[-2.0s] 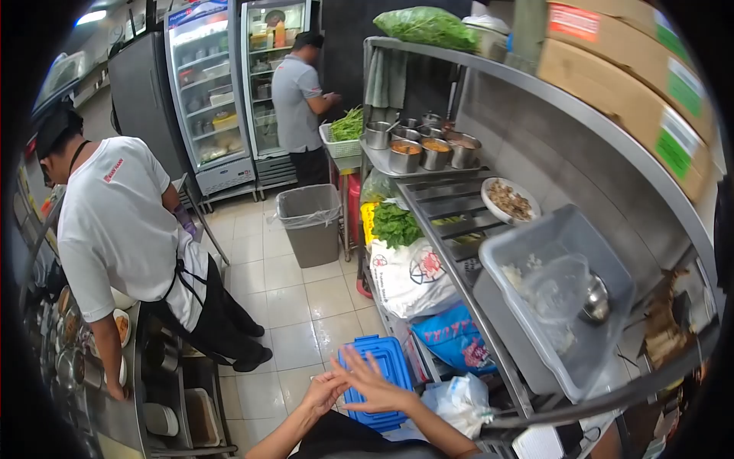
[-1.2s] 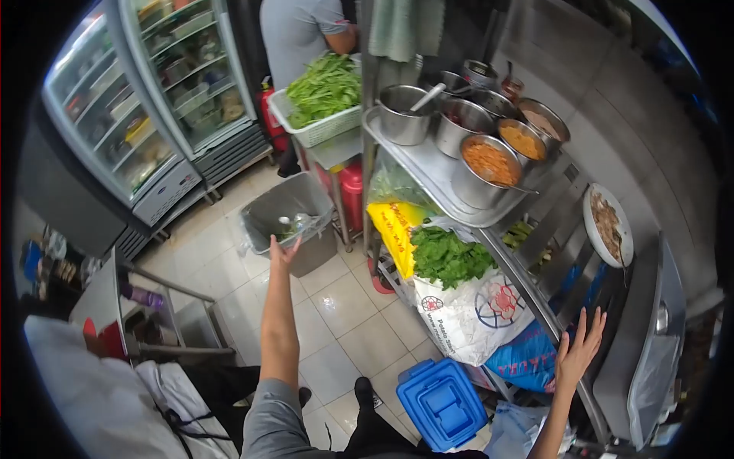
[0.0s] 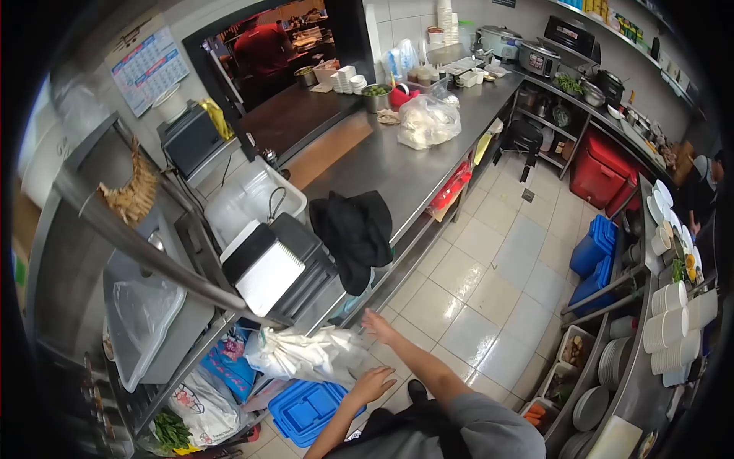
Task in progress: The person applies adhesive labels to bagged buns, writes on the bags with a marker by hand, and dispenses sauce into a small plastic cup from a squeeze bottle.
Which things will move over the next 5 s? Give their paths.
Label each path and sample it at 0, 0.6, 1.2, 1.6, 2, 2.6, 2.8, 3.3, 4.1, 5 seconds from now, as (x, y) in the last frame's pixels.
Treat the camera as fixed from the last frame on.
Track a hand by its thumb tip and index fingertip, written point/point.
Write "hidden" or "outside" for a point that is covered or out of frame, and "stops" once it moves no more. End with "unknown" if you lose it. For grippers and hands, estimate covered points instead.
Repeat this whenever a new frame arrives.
light blue plastic storage box: hidden (361, 303) (408, 320) (498, 295) (472, 175) (425, 141) (421, 149) stops
light blue plastic lid with handle: hidden (361, 299) (408, 312) (503, 284) (471, 168) (421, 137) (417, 146) (416, 144) (387, 101) (367, 124)
left hand: (395, 382)/(393, 370) (353, 360)/(349, 352) (385, 336)/(391, 342) (472, 288)/(472, 291) (440, 184)/(441, 183) (368, 111)/(362, 117) (370, 116)/(369, 122) (363, 121)/(364, 126) (338, 108)/(346, 116) (350, 124)/(338, 130)
right hand: (365, 309)/(366, 312) (361, 299)/(363, 303) (437, 319)/(441, 322) (539, 311)/(535, 313) (525, 198)/(518, 200) (471, 158)/(463, 157) (479, 158)/(471, 160) (476, 147)/(458, 125) (418, 66)/(402, 82) (415, 137)/(390, 140)

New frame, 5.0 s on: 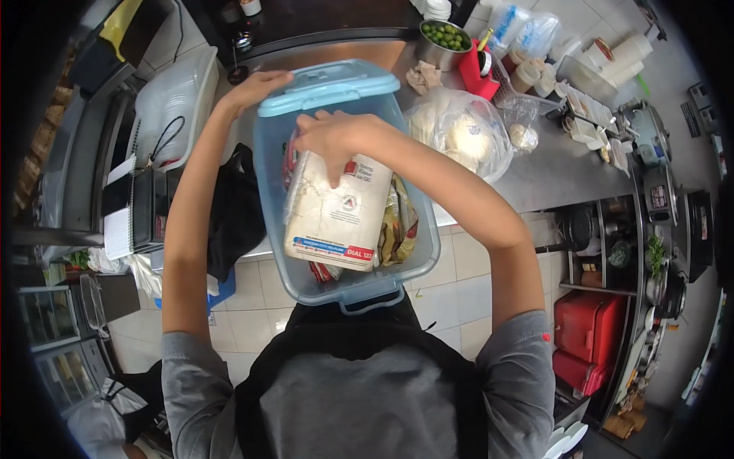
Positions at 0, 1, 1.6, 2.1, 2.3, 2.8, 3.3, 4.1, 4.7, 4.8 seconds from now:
light blue plastic storage box: (346, 201) (346, 201) (346, 201) (346, 201) (346, 201) (346, 201) (346, 201) (346, 201) (357, 223) (358, 221)
light blue plastic lid with handle: (329, 87) hidden (320, 84) (320, 84) (320, 84) (320, 84) (320, 84) (340, 140) (349, 193) (347, 194)
worn white printed notebook: (338, 207) (304, 131) (189, 144) (163, 158) (153, 175) (176, 193) (331, 193) (331, 193) hidden hidden
left hand: (290, 78)/(284, 72) (257, 143)/(273, 128) (146, 132)/(156, 118) (130, 169)/(135, 159) (122, 187)/(125, 177) (153, 206)/(153, 193) (278, 190)/(244, 140) (302, 257)/(304, 230) (327, 314)/(319, 300) (320, 311)/(295, 292)
right hand: (341, 185)/(305, 154) (366, 106)/(350, 107) (383, 169)/(379, 166) (392, 224)/(381, 199) (388, 228)/(377, 197) (393, 209)/(398, 172) (388, 107)/(394, 82) (395, 167)/(405, 120) (403, 152)/(397, 119) (403, 156)/(408, 120)

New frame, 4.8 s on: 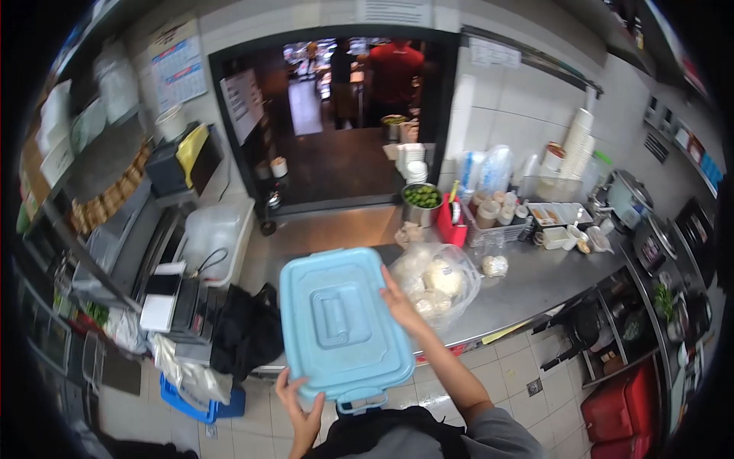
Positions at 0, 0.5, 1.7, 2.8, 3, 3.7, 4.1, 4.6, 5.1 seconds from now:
light blue plastic storage box: (346, 330) (325, 323) (325, 327) (238, 390) (242, 381) hidden hidden hidden hidden
light blue plastic lid with handle: (344, 321) (327, 314) (312, 331) (233, 386) (238, 378) hidden hidden hidden hidden
left hand: (318, 395)/(300, 376) (284, 378)/(293, 369) (263, 384)/(266, 368) (225, 395)/(216, 390) (232, 380)/(225, 381) (362, 403)/(365, 399) (505, 341)/(510, 330) (555, 306)/(558, 290) (552, 305)/(549, 283)
right hand: (381, 293)/(384, 268) (332, 243)/(337, 248) (371, 287)/(363, 283) (265, 394)/(280, 389) (301, 405)/(303, 402) (483, 355)/(478, 355) (480, 373)/(473, 373) (488, 351)/(485, 352) (485, 320)/(480, 321)

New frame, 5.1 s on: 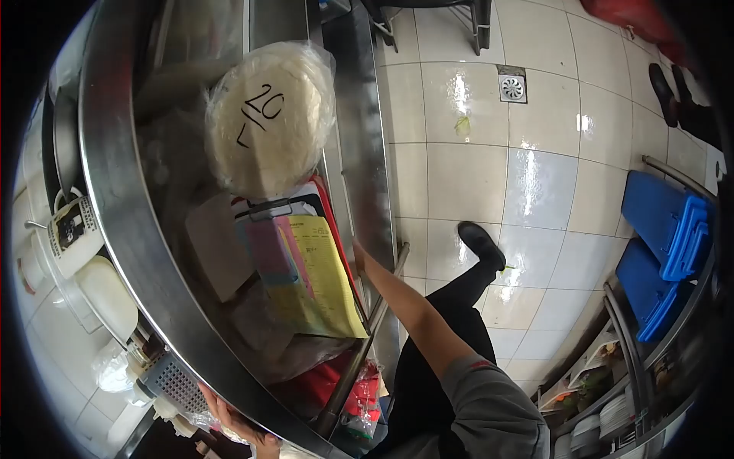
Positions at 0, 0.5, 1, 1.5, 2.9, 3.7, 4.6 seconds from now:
left hand: (270, 438)/(211, 396) (274, 437)/(213, 397) (278, 434)/(220, 396) (278, 434)/(220, 397) (278, 434)/(217, 397) (276, 435)/(218, 397) outside
right hand: (330, 246)/(333, 244) (376, 240)/(386, 235) (368, 191)/(357, 200) (368, 221)/(367, 213) (372, 238)/(374, 235) (351, 248)/(347, 247) outside

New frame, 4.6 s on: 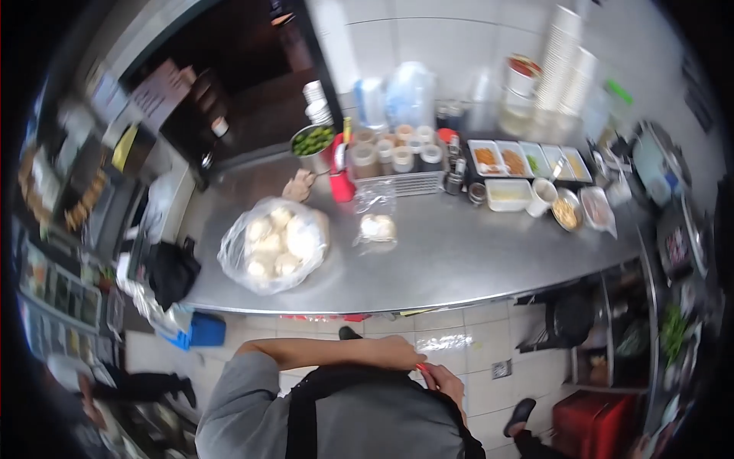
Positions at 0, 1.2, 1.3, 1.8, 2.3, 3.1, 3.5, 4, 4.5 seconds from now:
red marker pen: (424, 371) (310, 258) (316, 258) (346, 259) (352, 242) (398, 252) (425, 247) (335, 209) (336, 220)
red marker cap: hidden (280, 280) (284, 279) (310, 272) (316, 265) (387, 252) (453, 261) (359, 219) (361, 202)
single bun in a small clear bag: (377, 227) (377, 227) (377, 227) (377, 227) (377, 227) (378, 227) (391, 244) (338, 251) (351, 254)
left hand: (414, 372)/(420, 360) (282, 282)/(280, 292) (286, 282)/(284, 291) (311, 276)/(308, 285) (320, 268)/(313, 280) (357, 210)/(353, 212) (382, 229)/(382, 230) (319, 229)/(337, 229) (319, 234)/(332, 226)
right hand: (422, 373)/(423, 366) (297, 266)/(291, 254) (303, 270)/(292, 257) (334, 264)/(321, 236) (340, 249)/(327, 218) (390, 243)/(396, 220) (454, 237)/(427, 218) (325, 202)/(320, 201) (315, 214)/(324, 222)

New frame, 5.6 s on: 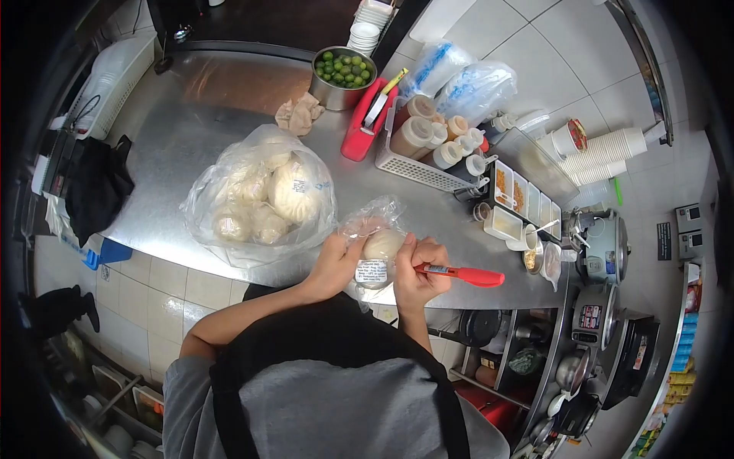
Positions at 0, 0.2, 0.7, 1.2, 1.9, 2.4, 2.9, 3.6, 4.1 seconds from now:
red marker pen: (436, 270) (438, 270) (443, 266) (448, 266) (470, 249) (456, 234) (311, 145) (313, 143) (306, 141)
red marker cap: (482, 278) (487, 280) (493, 277) (496, 273) (514, 249) (483, 271) (333, 132) (331, 128) (319, 119)
single bun in a small clear bag: (378, 254) (380, 254) (380, 254) (380, 253) (386, 246) (390, 228) (386, 212) stops
large clear plastic bag of buns: (260, 200) (260, 200) (260, 200) (260, 200) (260, 200) (260, 200) (250, 186) (264, 191) (265, 192)
left hand: (365, 233)/(380, 228) (365, 234)/(380, 228) (362, 232)/(378, 226) (363, 233)/(377, 227) (373, 227)/(385, 220) (380, 239)/(378, 218) (259, 151)/(259, 141) (315, 206)/(304, 178) (320, 212)/(304, 179)
right hand: (405, 237)/(412, 263) (407, 233)/(414, 261) (412, 233)/(419, 258) (414, 232)/(422, 260) (457, 227)/(451, 246) (469, 211)/(445, 210) (289, 134)/(290, 156) (284, 147)/(296, 156) (284, 146)/(300, 152)

